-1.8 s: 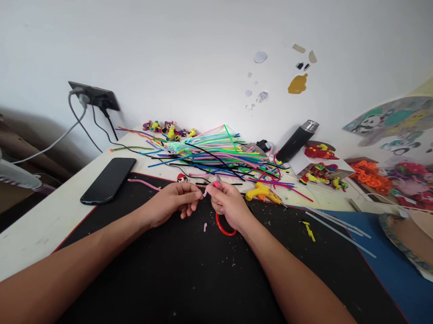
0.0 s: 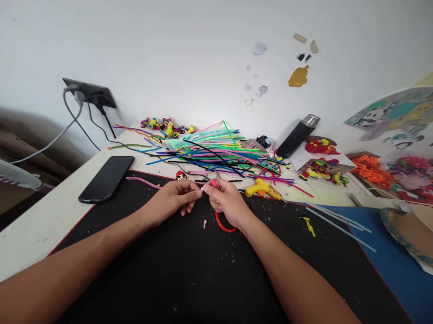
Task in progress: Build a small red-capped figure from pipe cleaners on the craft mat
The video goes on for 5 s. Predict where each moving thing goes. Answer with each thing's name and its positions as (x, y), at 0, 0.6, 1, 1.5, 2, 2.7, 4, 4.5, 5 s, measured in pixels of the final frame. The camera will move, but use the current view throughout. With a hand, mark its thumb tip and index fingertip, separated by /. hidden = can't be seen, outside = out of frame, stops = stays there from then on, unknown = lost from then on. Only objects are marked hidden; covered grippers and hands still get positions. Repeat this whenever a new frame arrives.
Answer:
left hand: (207, 192)/(198, 199) (204, 188)/(197, 195) (205, 189)/(197, 196) (207, 195)/(199, 197) (201, 188)/(195, 191) (197, 192)/(197, 192) (205, 194)/(197, 199) (204, 195)/(197, 199) (204, 194)/(199, 190)

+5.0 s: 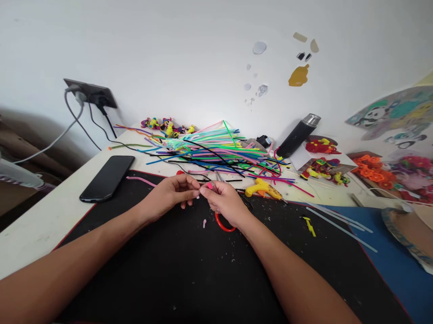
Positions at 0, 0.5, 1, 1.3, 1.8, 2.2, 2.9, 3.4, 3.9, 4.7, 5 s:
short pale pink pipe cleaner piece: (198, 194) (193, 189) (190, 185) (191, 186) (192, 190) (192, 191) (193, 191) (193, 191) (193, 191) (190, 186) (190, 184)
pink lighter: (210, 186) (209, 186) (204, 193) (202, 195) (202, 199) (202, 199) (201, 200) (200, 199) (200, 199) (205, 190) (207, 186)
left hand: (203, 194)/(199, 189) (199, 187)/(197, 186) (195, 181)/(192, 183) (194, 183)/(193, 185) (195, 187)/(196, 188) (195, 187)/(195, 188) (197, 187)/(196, 189) (196, 186)/(196, 188) (197, 187)/(196, 189) (195, 182)/(193, 184) (193, 181)/(192, 183)
right hand: (198, 188)/(207, 194) (199, 187)/(205, 194) (192, 194)/(206, 204) (190, 196)/(207, 206) (192, 199)/(203, 208) stops

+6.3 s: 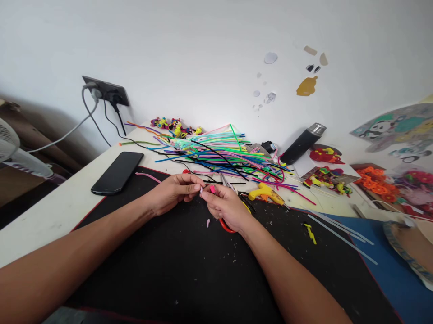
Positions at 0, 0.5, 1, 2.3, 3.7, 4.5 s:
pink lighter: (212, 190) (213, 189) (214, 188) (213, 190) (206, 195) (206, 197)
left hand: (203, 187)/(204, 187) (206, 188)/(200, 192) (203, 183)/(197, 188) (204, 186)/(200, 190) (204, 181)/(195, 187) (203, 184)/(196, 189)
right hand: (202, 193)/(208, 196) (202, 192)/(208, 195) (203, 189)/(204, 193) (202, 192)/(207, 196) (195, 194)/(204, 208) (198, 197)/(208, 207)

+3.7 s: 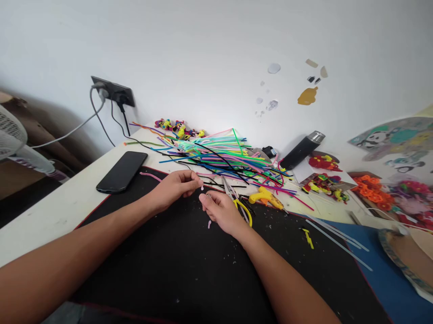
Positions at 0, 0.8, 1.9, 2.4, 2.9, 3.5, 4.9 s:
short pale pink pipe cleaner piece: (202, 187) (203, 190) (203, 192) (203, 192) (196, 179) (193, 177) (206, 191)
left hand: (207, 183)/(198, 188) (207, 186)/(199, 190) (208, 187)/(199, 192) (208, 186)/(198, 191) (200, 175)/(193, 181) (198, 171)/(190, 178) (211, 190)/(203, 193)
right hand: (199, 195)/(206, 209) (200, 199)/(210, 208) (200, 199)/(209, 208) (199, 199)/(210, 209) (200, 191)/(200, 199) (200, 196)/(202, 193) (209, 190)/(208, 193)

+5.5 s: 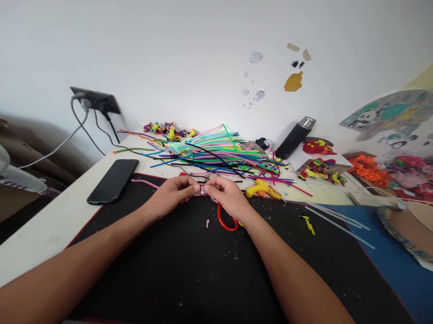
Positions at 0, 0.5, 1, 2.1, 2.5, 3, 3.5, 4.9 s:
short pale pink pipe cleaner piece: (202, 189) (202, 190) (204, 188) (209, 183) (208, 183) (208, 184) (207, 185) (223, 170)
short pale pink pipe cleaner piece: (208, 223) (208, 223) (208, 223) hidden hidden (203, 213) hidden (202, 215)
left hand: (204, 188)/(198, 193) (206, 193)/(200, 197) (206, 193)/(200, 199) (205, 217)/(202, 221) (201, 212)/(197, 216) (201, 209)/(201, 213) (201, 212)/(203, 215) (196, 183)/(193, 185)
right hand: (204, 187)/(206, 190) (203, 187)/(206, 191) (205, 185)/(207, 189) (210, 180)/(211, 183) (209, 181)/(209, 185) (209, 181)/(210, 185) (208, 182)/(209, 186) (226, 167)/(226, 173)

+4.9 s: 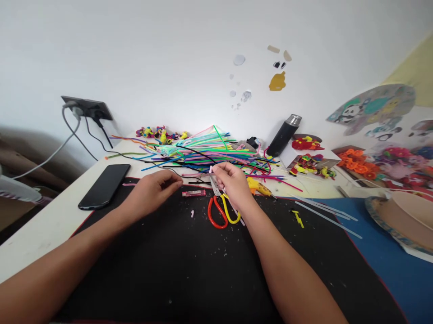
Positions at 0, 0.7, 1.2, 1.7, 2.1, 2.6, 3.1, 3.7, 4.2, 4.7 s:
short pale pink pipe cleaner piece: (210, 169) (248, 150) (249, 150) (245, 150) (236, 155) (217, 166) (221, 164) stops
yellow hot glue gun: (258, 186) (258, 186) (241, 175) (223, 162) (207, 150) (185, 167) (184, 167) (185, 167) (186, 169) (188, 170)
left hand: (185, 183)/(183, 186) (238, 183)/(233, 184) unknown
right hand: (212, 167)/(214, 172) (251, 148)/(251, 156) (252, 148)/(251, 155) (251, 148)/(247, 153) (241, 152)/(239, 158) (219, 163)/(220, 169) (225, 161)/(225, 166) stops

